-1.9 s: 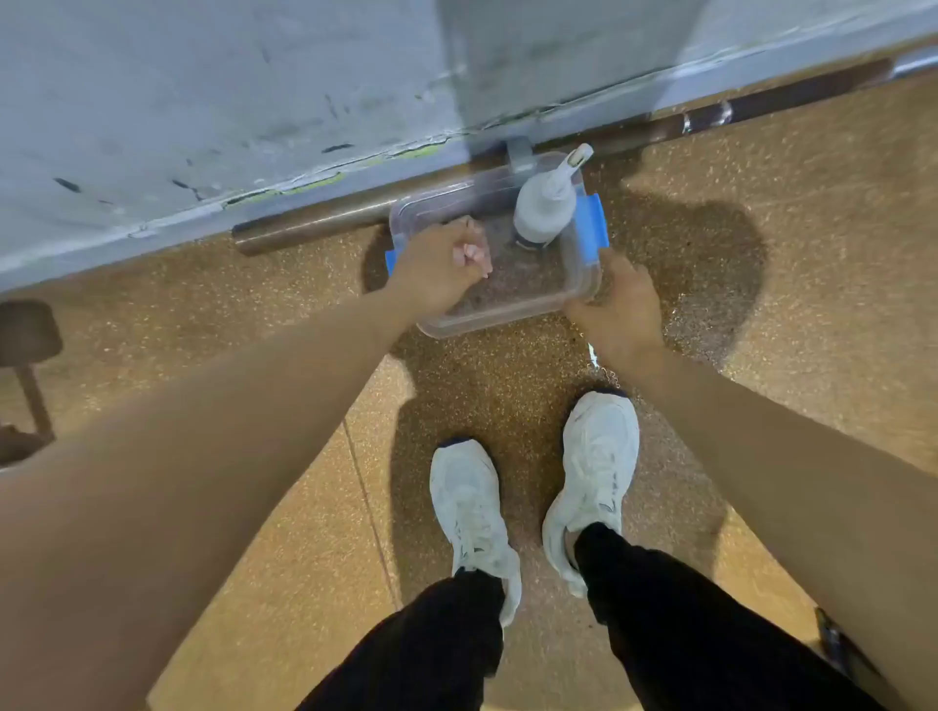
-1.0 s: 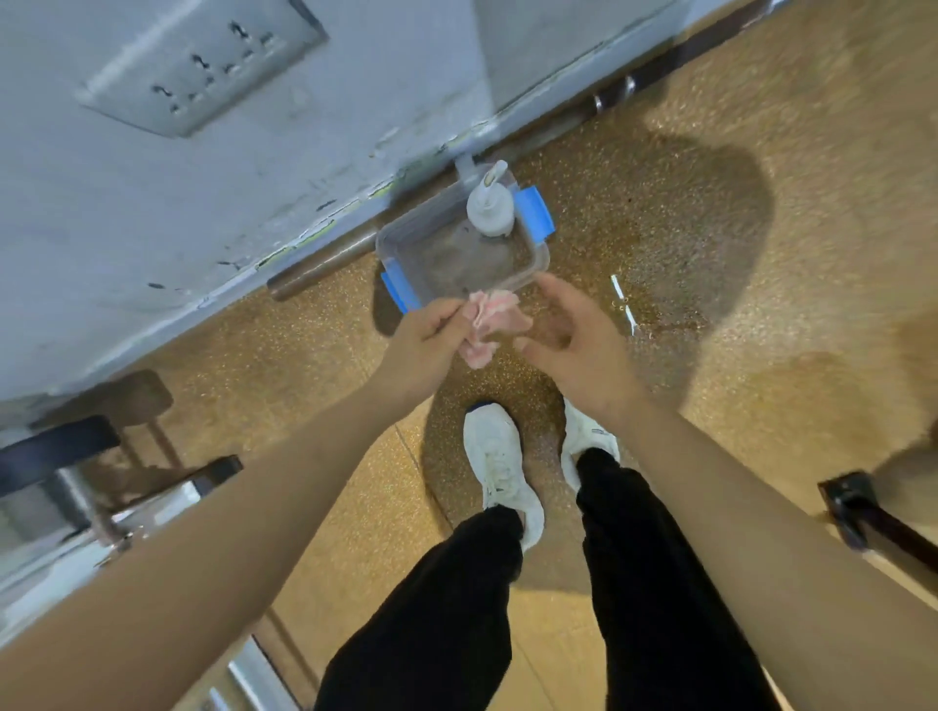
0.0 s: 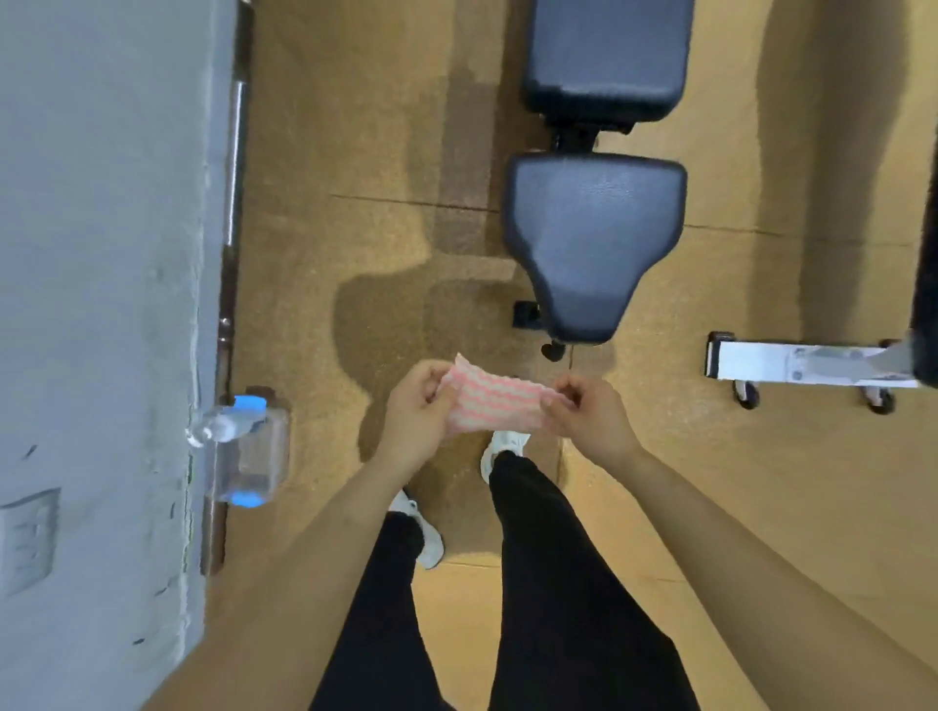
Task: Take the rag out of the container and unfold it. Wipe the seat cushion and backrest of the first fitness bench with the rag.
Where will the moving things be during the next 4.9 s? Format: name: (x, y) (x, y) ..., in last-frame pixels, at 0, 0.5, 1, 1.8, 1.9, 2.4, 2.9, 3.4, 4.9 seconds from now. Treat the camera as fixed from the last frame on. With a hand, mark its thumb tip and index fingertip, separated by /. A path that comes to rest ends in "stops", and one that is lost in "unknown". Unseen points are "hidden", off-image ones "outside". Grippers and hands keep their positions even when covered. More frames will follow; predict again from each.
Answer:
pink and white striped rag: (498, 402) (611, 292) (600, 264) (582, 198) (575, 211) (578, 189) (577, 172) (657, 186) (587, 314)
left hand: (453, 380)/(462, 377) (579, 244)/(582, 244) (539, 216)/(538, 173) (521, 194)/(520, 165) (525, 192)/(521, 166) (517, 193)/(517, 182) (523, 190)/(512, 180) (528, 188)/(516, 177) (552, 301)/(548, 298)
right hand: (545, 399)/(542, 401) (676, 291)/(667, 287) (557, 283)/(589, 249) (540, 219)/(556, 178) (537, 239)/(550, 198) (534, 204)/(545, 168) (572, 149)/(585, 156) (654, 181)/(699, 166) (609, 334)/(619, 333)

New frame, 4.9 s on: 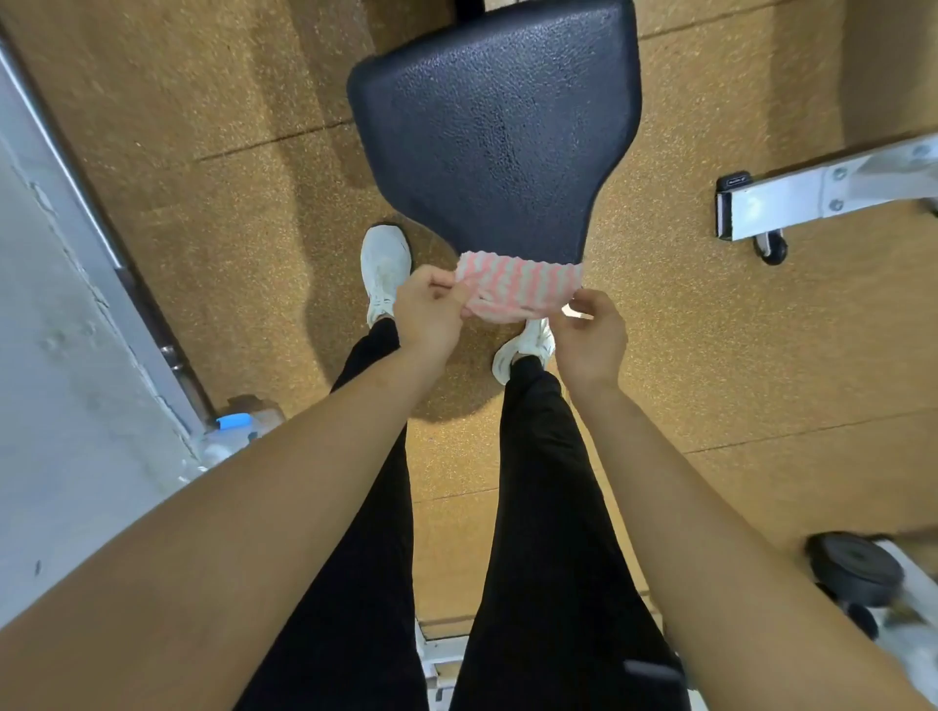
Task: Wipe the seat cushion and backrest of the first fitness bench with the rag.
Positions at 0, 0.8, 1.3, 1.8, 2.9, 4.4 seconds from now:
pink and white striped rag: (517, 284) (466, 232) (391, 114) (513, 66) outside outside
left hand: (468, 282)/(459, 286) (454, 228)/(439, 240) (386, 95)/(349, 85) (512, 78)/(518, 17) outside outside
right hand: (553, 303)/(566, 295) (529, 264)/(538, 212) (513, 260)/(534, 191) (510, 266)/(534, 198) outside outside

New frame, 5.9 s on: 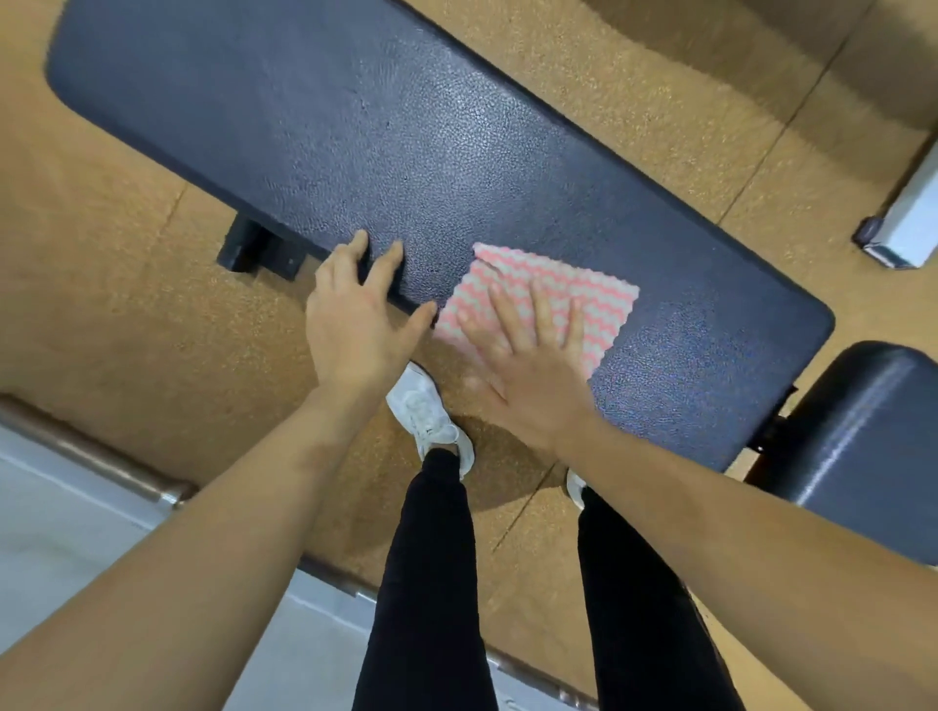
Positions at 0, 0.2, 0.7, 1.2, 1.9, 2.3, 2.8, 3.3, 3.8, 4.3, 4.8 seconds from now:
pink and white striped rag: (536, 312) (529, 284) (489, 195) (479, 195) (390, 200) (405, 80) (351, 167) (340, 35) (254, 107) outside (80, 31)
left hand: (431, 302)/(391, 244) (406, 309)/(382, 259) (372, 308)/(374, 258) (370, 302)/(373, 262) (261, 207)/(209, 156) (265, 199)/(214, 152) (196, 181)/(190, 155) (125, 86)/(60, 32) (88, 92)/(47, 36) (71, 94)/(53, 49) outside
right hand: (471, 376)/(470, 316) (476, 347)/(467, 286) (437, 241)/(453, 173) (427, 242)/(435, 174) (377, 284)/(331, 224) (363, 114)/(376, 31) (315, 246)/(285, 178) (264, 62)/outside (199, 185)/(181, 114) outside (68, 92)/outside

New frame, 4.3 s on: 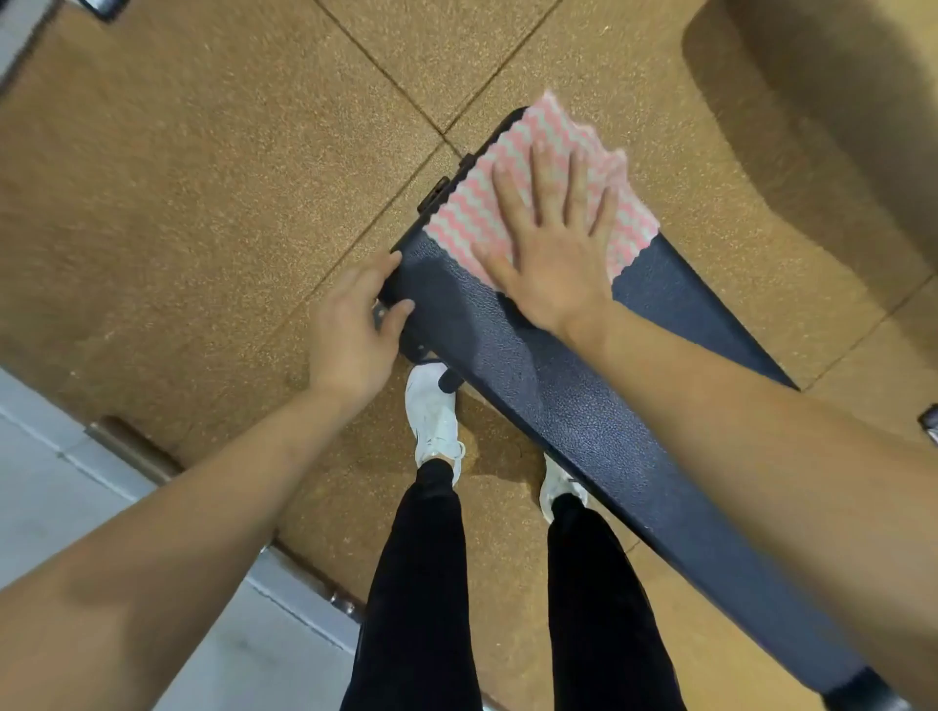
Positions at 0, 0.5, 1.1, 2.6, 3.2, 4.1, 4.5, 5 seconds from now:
pink and white striped rag: (542, 202) (440, 265) (486, 220) (726, 373) (798, 437) (908, 569) (914, 608) (907, 603)
left hand: (403, 302)/(393, 256) (327, 317)/(329, 286) (469, 187)/(461, 141) (793, 404)/(770, 359) (855, 466)/(832, 430) outside/(937, 580) (894, 665)/(903, 648) (805, 625)/(840, 587)
right hand: (483, 240)/(505, 168) (409, 309)/(370, 233) (493, 166)/(488, 114) (824, 473)/(873, 463) (893, 553)/(931, 555) (870, 645)/(870, 631) (899, 671)/(898, 657) (900, 612)/outside

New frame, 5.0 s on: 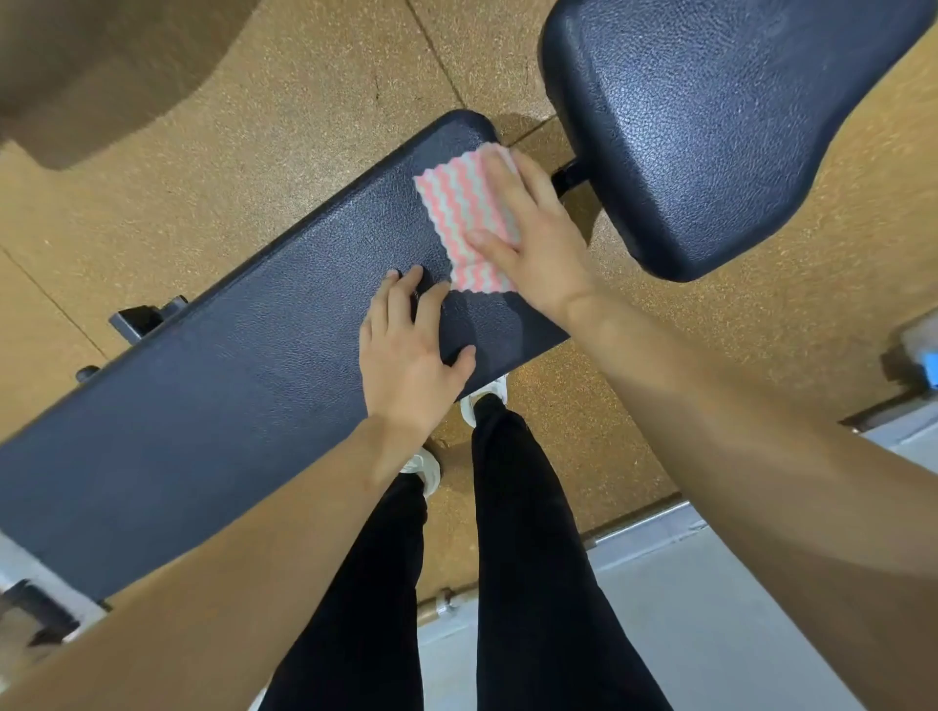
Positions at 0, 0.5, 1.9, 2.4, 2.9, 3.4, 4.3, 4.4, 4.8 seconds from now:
pink and white striped rag: (472, 217) (540, 320) (326, 452) (345, 444) (262, 476) (201, 508) (85, 577) (78, 576) outside
left hand: (464, 348)/(436, 292) (462, 347)/(439, 286) (310, 515)/(315, 514) (334, 452)/(360, 441) (226, 496)/(262, 487) (156, 527)/(201, 516) (72, 580)/(67, 570) (63, 575)/(56, 563) outside
right hand: (475, 234)/(488, 154) (526, 327)/(578, 293) (310, 467)/(332, 463) (344, 451)/(346, 470) (315, 518)/(315, 495) (233, 548)/(203, 517) (189, 540)/(139, 519) (192, 541)/(143, 520) (168, 561)/(139, 523)

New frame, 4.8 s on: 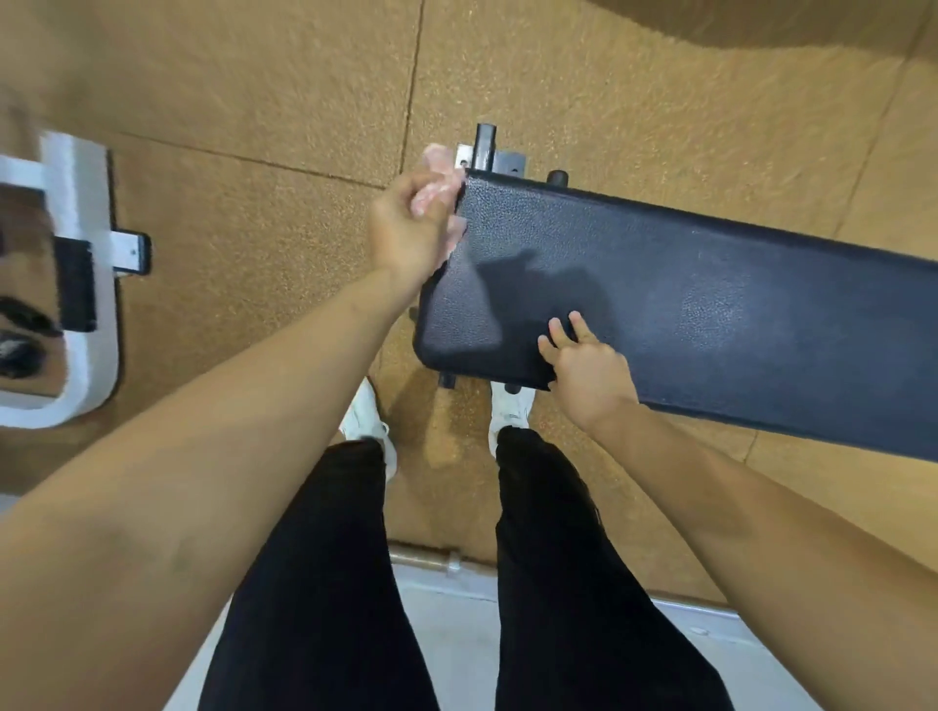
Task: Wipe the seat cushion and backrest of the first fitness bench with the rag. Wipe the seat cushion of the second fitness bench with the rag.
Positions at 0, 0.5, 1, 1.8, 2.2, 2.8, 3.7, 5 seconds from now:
pink and white striped rag: (441, 198) (301, 90) outside outside outside outside outside outside
left hand: (446, 198)/(443, 190) (287, 52)/(310, 56) outside unknown
right hand: (556, 387)/(542, 333) (314, 156)/(332, 103) outside outside outside outside outside outside

